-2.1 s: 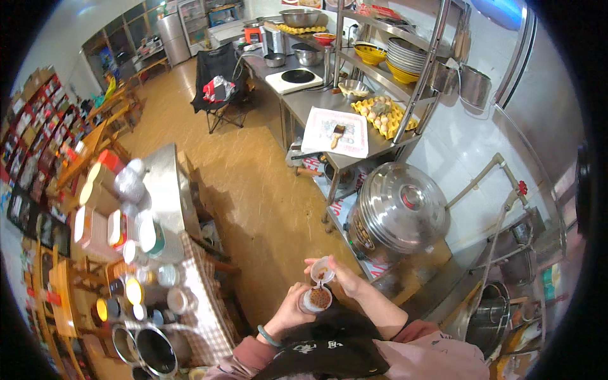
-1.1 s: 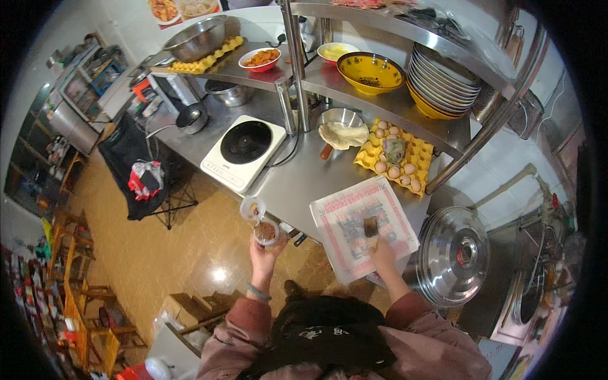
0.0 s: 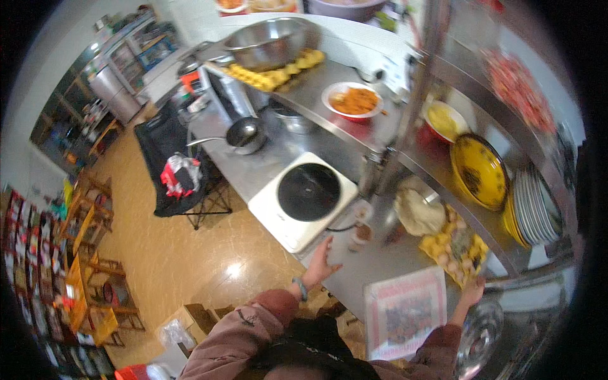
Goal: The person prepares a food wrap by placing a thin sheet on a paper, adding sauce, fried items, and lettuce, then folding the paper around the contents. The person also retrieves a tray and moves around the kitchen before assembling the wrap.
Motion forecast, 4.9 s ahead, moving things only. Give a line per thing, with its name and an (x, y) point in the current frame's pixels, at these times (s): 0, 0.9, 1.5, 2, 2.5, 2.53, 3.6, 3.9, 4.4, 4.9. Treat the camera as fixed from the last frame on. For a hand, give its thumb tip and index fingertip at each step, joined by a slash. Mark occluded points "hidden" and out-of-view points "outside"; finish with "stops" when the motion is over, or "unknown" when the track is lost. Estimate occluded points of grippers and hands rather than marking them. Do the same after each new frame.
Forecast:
head of lettuce: hidden hidden hidden hidden hidden hidden hidden hidden (72, 201) (62, 188)
left hand: (341, 266)/(331, 238) (147, 248)/(147, 247) (92, 253)/(93, 253) (54, 196)/(61, 199) (50, 170)/(52, 173) (50, 170)/(53, 173) (72, 195)/(72, 195) (76, 196)/(76, 197) (76, 195)/(73, 198) (63, 187)/(58, 192)
right hand: (474, 272)/(478, 274) (234, 173)/(238, 162) (113, 185)/(112, 184) (128, 164)/(130, 161) (98, 169)/(99, 167) (96, 170)/(96, 169) (81, 188)/(80, 191) (81, 186)/(78, 188) (74, 183)/(72, 185) (68, 185)/(65, 187)

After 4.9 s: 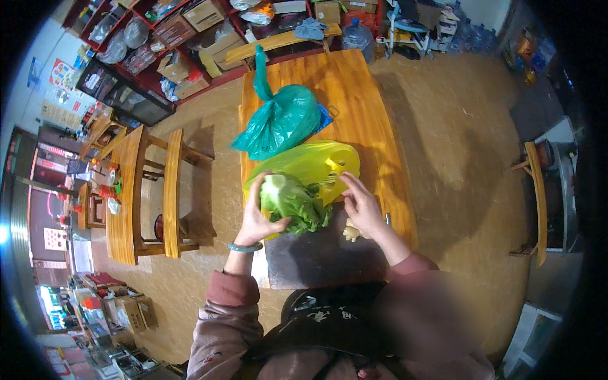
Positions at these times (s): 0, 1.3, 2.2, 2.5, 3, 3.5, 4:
head of lettuce: (293, 201) (240, 340) (150, 368) (138, 365) (132, 368) (122, 367) (126, 377)
single lettuce leaf: hidden hidden (154, 334) (138, 335) (125, 344) (118, 348) (115, 354)
left hand: (288, 218)/(265, 172) (234, 330)/(238, 314) (150, 357)/(154, 352) (139, 357)/(140, 352) (134, 362)/(134, 358) (125, 362)/(124, 359) outside/(130, 378)
right hand: (349, 199)/(343, 177) (243, 320)/(240, 311) (151, 338)/(158, 340) (141, 344)/(141, 343) (127, 349)/(130, 350) (121, 355)/(122, 353) (116, 357)/(116, 356)

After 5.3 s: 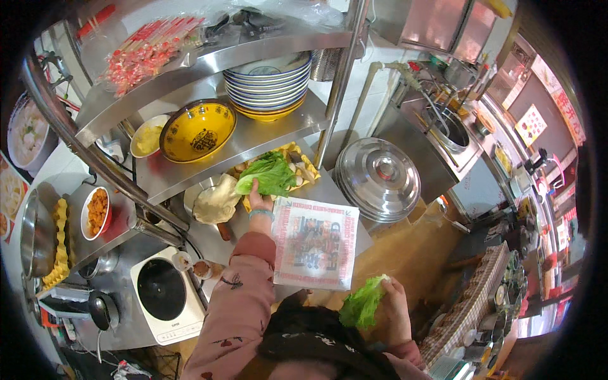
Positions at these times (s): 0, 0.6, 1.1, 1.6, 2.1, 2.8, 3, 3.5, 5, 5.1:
head of lettuce: (267, 175) (279, 191) stops
single lettuce leaf: (363, 303) (334, 260) (262, 291) (254, 277) (244, 282) stops
stack of thin dough sheets: (216, 201) (216, 201) (216, 201) (216, 199) (221, 184) (293, 223) (309, 242) stops
left hand: (253, 178)/(252, 177) (331, 257)/(326, 251) (259, 294)/(256, 292) (258, 289)/(248, 280) (260, 265)/(255, 254) (280, 254)/(288, 242) (295, 267)/(305, 253) (293, 280)/(309, 259) (322, 255)/(322, 251) (321, 255)/(322, 251)
right hand: (384, 281)/(381, 278) (349, 233)/(347, 230) (376, 309)/(350, 311) (221, 227)/(219, 213) (217, 164)/(216, 169) (312, 231)/(309, 230) (316, 264)/(309, 259) (326, 276)/(325, 268) (329, 247)/(326, 244) (329, 246)/(326, 244)

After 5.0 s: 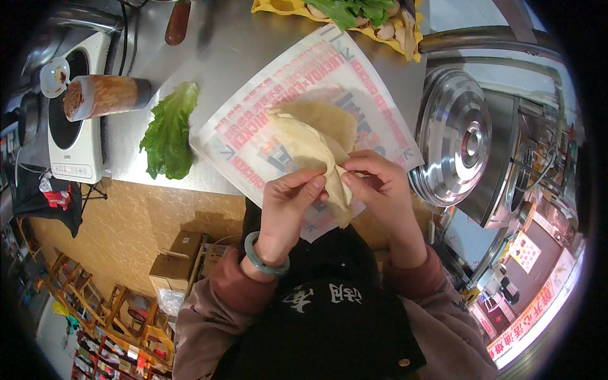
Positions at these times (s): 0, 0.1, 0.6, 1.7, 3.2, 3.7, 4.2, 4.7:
left hand: (321, 180)/(327, 171) (319, 180)/(325, 170) (323, 182)/(325, 172) (316, 186)/(308, 174) (305, 204)/(299, 196) (301, 198)/(299, 187) (285, 198)/(288, 191) (302, 206)/(285, 181)
right hand: (343, 180)/(342, 168) (345, 178)/(343, 169) (346, 174)/(344, 161) (344, 180)/(336, 177) (324, 184)/(319, 176) (317, 192)/(315, 185) (336, 173)/(340, 169) (330, 169)/(326, 169)

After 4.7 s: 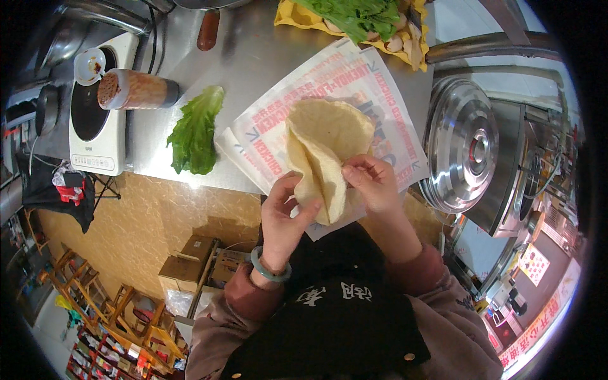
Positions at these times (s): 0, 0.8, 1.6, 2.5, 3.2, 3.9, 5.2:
stack of thin dough sheets: (328, 154) (324, 160) (322, 148) (326, 143) (326, 144) (320, 139) (238, 181)
left hand: (318, 204)/(302, 181) (281, 189)/(281, 183) (286, 176)/(292, 167) (296, 176)/(298, 167) (302, 153)/(313, 149) (301, 147)/(296, 139) (131, 206)/(139, 104)
right hand: (344, 170)/(340, 170) (359, 165)/(343, 151) (293, 189)/(297, 182) (309, 179)/(303, 179) (304, 164)/(323, 135) (314, 150)/(320, 139) (397, 129)/(389, 123)

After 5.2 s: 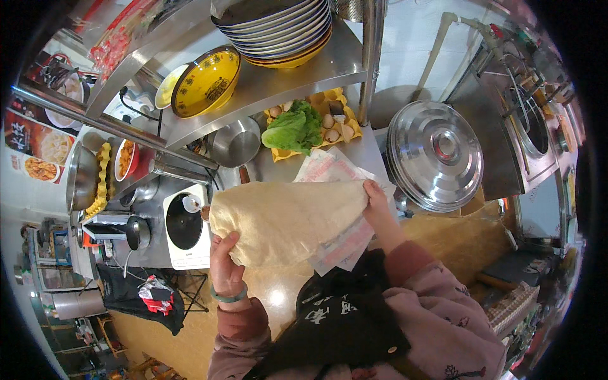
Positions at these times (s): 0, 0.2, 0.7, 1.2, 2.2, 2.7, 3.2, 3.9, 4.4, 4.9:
stack of thin dough sheets: (264, 223) (253, 223) (235, 222) (205, 234) (239, 140) stops
single thin dough sheet: (340, 204) (333, 205) (326, 210) (331, 215) (316, 214) (317, 182) (329, 204) stops
left hand: (235, 235)/(232, 211) (224, 236)/(221, 213) (201, 239)/(198, 219) (180, 249)/(175, 230) (301, 214)/(309, 192) (303, 208)/(305, 203) (316, 241)/(310, 227) (322, 240)/(296, 206) (321, 241)/(314, 218) (241, 233)/(226, 229)
right hand: (365, 181)/(360, 181) (361, 183)/(356, 185) (341, 205)/(336, 194) (352, 203)/(349, 193) (332, 212)/(327, 209) (357, 194)/(350, 188) (353, 236)/(350, 227) (337, 240)/(336, 236) (355, 219)/(346, 204) (329, 206)/(325, 196)

